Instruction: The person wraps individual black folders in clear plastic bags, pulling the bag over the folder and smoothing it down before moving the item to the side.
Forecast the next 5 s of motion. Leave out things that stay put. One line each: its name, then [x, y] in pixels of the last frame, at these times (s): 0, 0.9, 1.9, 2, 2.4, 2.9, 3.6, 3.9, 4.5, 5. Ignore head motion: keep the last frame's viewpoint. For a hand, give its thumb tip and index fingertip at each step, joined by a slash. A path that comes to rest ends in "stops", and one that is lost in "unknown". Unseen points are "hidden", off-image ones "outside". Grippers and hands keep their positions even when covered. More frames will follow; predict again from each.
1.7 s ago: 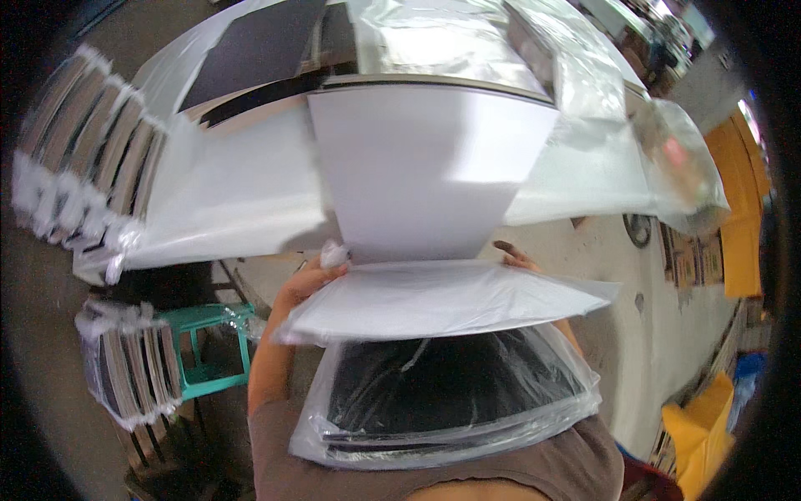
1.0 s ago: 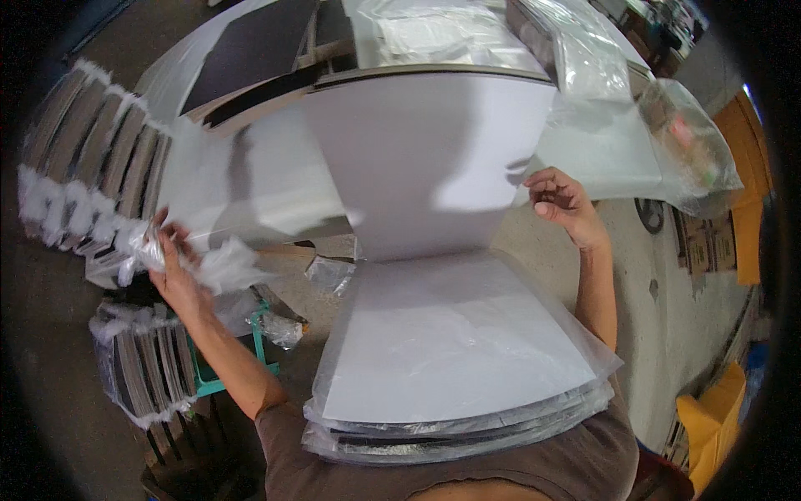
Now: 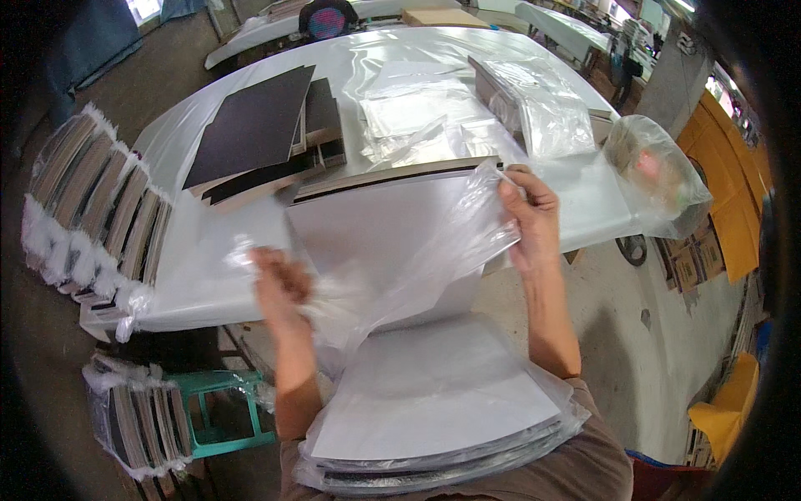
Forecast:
bunch of clear plastic bags: [313, 301] [386, 240] hidden hidden hidden [272, 317] [333, 339] [317, 350] [376, 276] [389, 282]
black and white folder board: [388, 238] [388, 238] [388, 238] [388, 238] [388, 238] [396, 266] [420, 365] [428, 392] stops
clear plastic bag: [432, 257] [467, 279] [475, 316] [393, 336] [419, 292] [338, 263] [424, 367] [428, 392] stops
left hand: [264, 257]/[289, 248] [421, 227]/[412, 205] [279, 269]/[290, 252] [278, 275]/[287, 255] [221, 294]/[258, 252] [284, 271]/[279, 236] [353, 338]/[351, 332] [305, 316]/[311, 313] [379, 276]/[382, 263] [401, 272]/[401, 261]
right hand: [489, 189]/[493, 180] [440, 219]/[453, 221] [499, 349]/[447, 301] [499, 384]/[437, 346] [496, 358]/[453, 295] [518, 238]/[512, 190] [484, 312]/[477, 304] [498, 301]/[497, 293] [399, 243]/[410, 247] [407, 241]/[407, 229]

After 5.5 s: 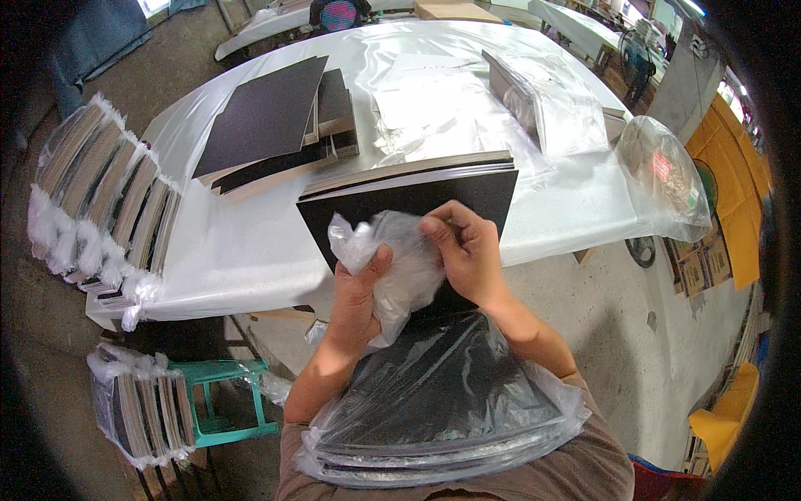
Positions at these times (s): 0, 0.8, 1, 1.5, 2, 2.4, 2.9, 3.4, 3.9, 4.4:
bunch of clear plastic bags: [390, 263] [350, 293] [420, 266] [253, 314] [276, 324] [350, 261] [319, 255] [326, 235] hidden hidden
clear plastic bag: hidden [446, 258] [454, 267] [460, 264] [414, 300] [410, 292] [410, 268] [415, 265] [379, 305] [425, 333]
left hand: [388, 248]/[392, 233] [314, 258]/[332, 231] [430, 256]/[439, 227] [169, 308]/[172, 315] [443, 296]/[427, 250] [420, 255]/[407, 234] [382, 233]/[382, 238] [366, 225]/[376, 224] [254, 266]/[248, 238] [294, 288]/[270, 250]
right hand: [416, 233]/[422, 230] [497, 198]/[486, 201] [468, 219]/[458, 218] [591, 210]/[583, 205] [448, 252]/[446, 244] [432, 234]/[438, 224] [433, 224]/[435, 215] [454, 205]/[450, 204] [519, 362]/[481, 343] [492, 404]/[437, 358]

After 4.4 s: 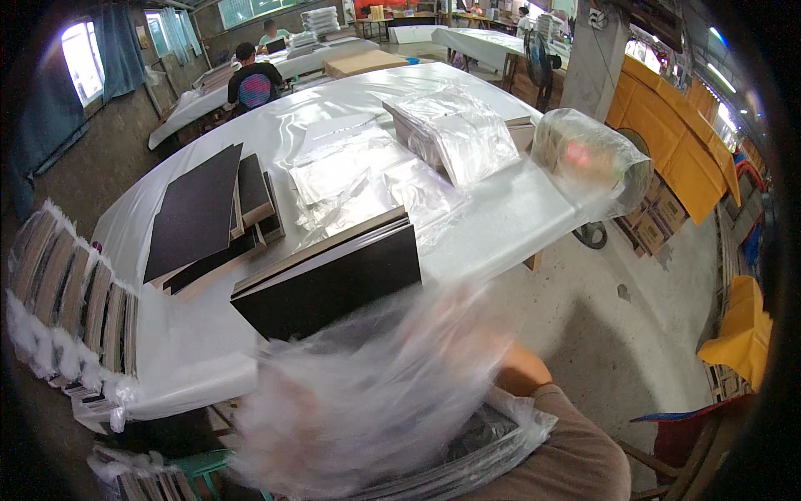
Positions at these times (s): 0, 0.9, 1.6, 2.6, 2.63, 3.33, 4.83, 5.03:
bunch of clear plastic bags: hidden [298, 388] [304, 392] [294, 363] [302, 360] [355, 344] [307, 326] [335, 341]
black and white folder board: [340, 288] [346, 341] [422, 423] [398, 432] stops
clear plastic bag: [369, 388] [339, 326] [425, 425] [400, 431] stops
clear plastic bag: hidden hidden hidden hidden hidden hidden [362, 334] [381, 327]
left hand: [249, 373]/[223, 343] [255, 355]/[243, 343] [323, 398]/[320, 388] [250, 313]/[274, 271] [254, 308]/[280, 275] [361, 340]/[352, 328] [350, 305]/[345, 297] [358, 327]/[350, 313]
right hand: [446, 436]/[380, 409] [430, 278]/[425, 247] [452, 347]/[442, 338] [313, 332]/[315, 314] [316, 320]/[322, 307] [383, 341]/[384, 335] [386, 272]/[379, 275] [402, 292]/[380, 305]

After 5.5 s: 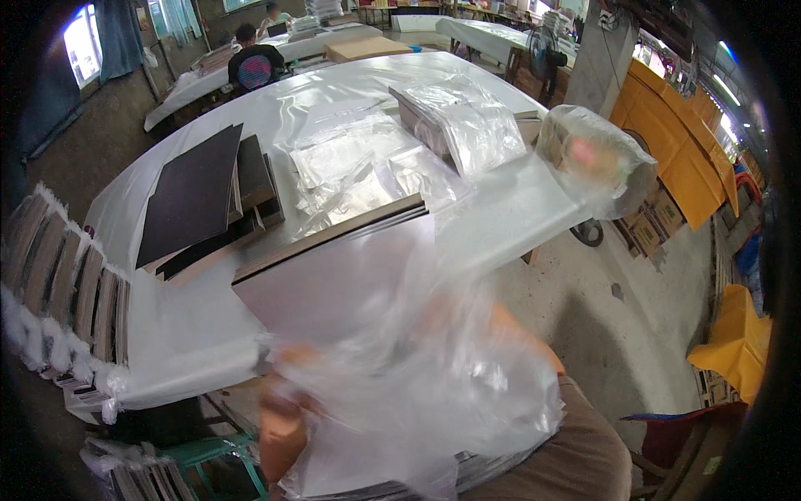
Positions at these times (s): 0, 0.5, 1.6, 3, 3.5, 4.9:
bunch of clear plastic bags: [282, 357] hidden [295, 418] [333, 331] [329, 327] [249, 368]
black and white folder board: [344, 288] [344, 288] [365, 358] [409, 437] stops
clear plastic bag: [419, 382] [324, 352] [365, 358] [409, 437] stops
left hand: [276, 356]/[292, 342] [205, 347]/[218, 322] [296, 371]/[294, 365] [354, 323]/[352, 311] [321, 300]/[334, 289] [364, 325]/[318, 274]
right hand: [466, 406]/[396, 375] [455, 384]/[397, 331] [458, 320]/[443, 309] [341, 293]/[336, 280] [361, 278]/[362, 225] [396, 269]/[396, 258]

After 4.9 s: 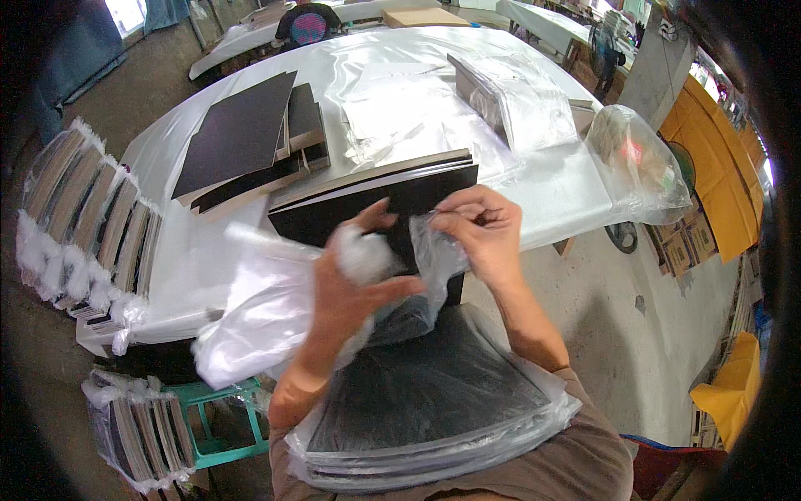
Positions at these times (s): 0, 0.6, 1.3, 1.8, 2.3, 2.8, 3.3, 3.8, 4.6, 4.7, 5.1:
bunch of clear plastic bags: [275, 301] [348, 270] [336, 306] [301, 368] [320, 314] [295, 363] [307, 345] [281, 360] [345, 272] [349, 269] [321, 303]
black and white folder board: [382, 225] [382, 225] [382, 225] [382, 225] [387, 249] [405, 300] [405, 305] [425, 394] stops
clear plastic bag: [419, 276] [410, 266] [492, 292] [368, 300] [395, 214] [414, 279] [407, 303] [425, 394] stops
left hand: [399, 271]/[361, 216] [387, 252]/[392, 242] [322, 302]/[332, 286] [265, 308]/[259, 279] [271, 258]/[254, 215] [291, 317]/[292, 304] [338, 338]/[337, 329] [238, 332]/[231, 315] [351, 230]/[367, 223] [360, 227]/[376, 220] [277, 232]/[309, 229]
right hand: [440, 219]/[442, 208] [432, 212]/[428, 214] [466, 344]/[435, 334] [482, 381]/[411, 331] [467, 199]/[480, 157] [503, 272]/[490, 245] [461, 305]/[454, 294] [476, 307]/[469, 285] [396, 227]/[397, 221] [392, 225]/[392, 218] [435, 196]/[438, 190]

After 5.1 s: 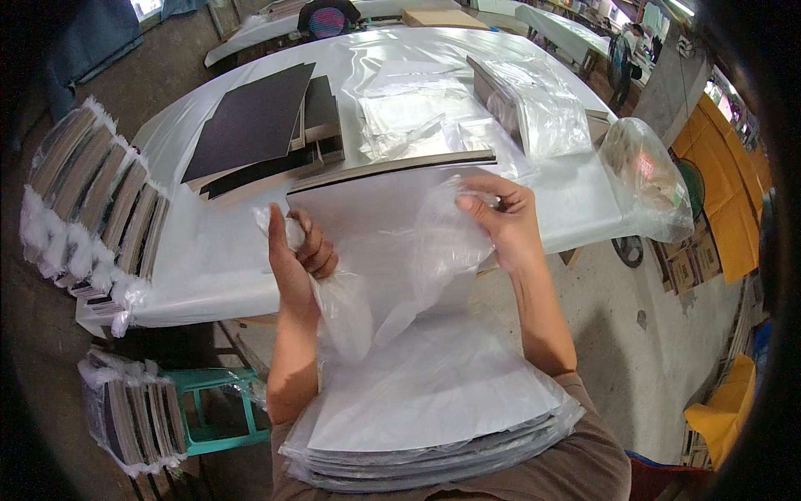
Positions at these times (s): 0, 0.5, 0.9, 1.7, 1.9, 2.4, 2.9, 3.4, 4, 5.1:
bunch of clear plastic bags: [332, 294] [355, 249] [323, 236] [320, 296] [316, 299] [306, 306] [315, 318] [320, 324] [251, 305] [360, 267]
black and white folder board: [390, 238] [390, 238] [390, 238] [390, 238] [390, 238] [401, 231] [410, 307] [422, 364] [421, 390] [421, 390]
clear plastic bag: [432, 257] [416, 264] [400, 269] [534, 323] [414, 304] [391, 220] [413, 291] [424, 370] [420, 392] [420, 392]
left hand: [292, 219]/[326, 218] [416, 225]/[409, 222] [350, 218]/[370, 223] [281, 279]/[295, 268] [254, 273]/[271, 260] [287, 234]/[277, 197] [305, 288]/[314, 280] [342, 323]/[339, 319] [221, 259]/[251, 213] [385, 234]/[383, 220]
right hand: [456, 194]/[459, 188] [444, 201]/[446, 203] [460, 318]/[427, 299] [496, 361]/[448, 312] [485, 331]/[461, 258] [501, 217]/[496, 163] [539, 263]/[528, 236] [472, 307]/[468, 302] [376, 321]/[351, 244] [411, 223]/[412, 193]

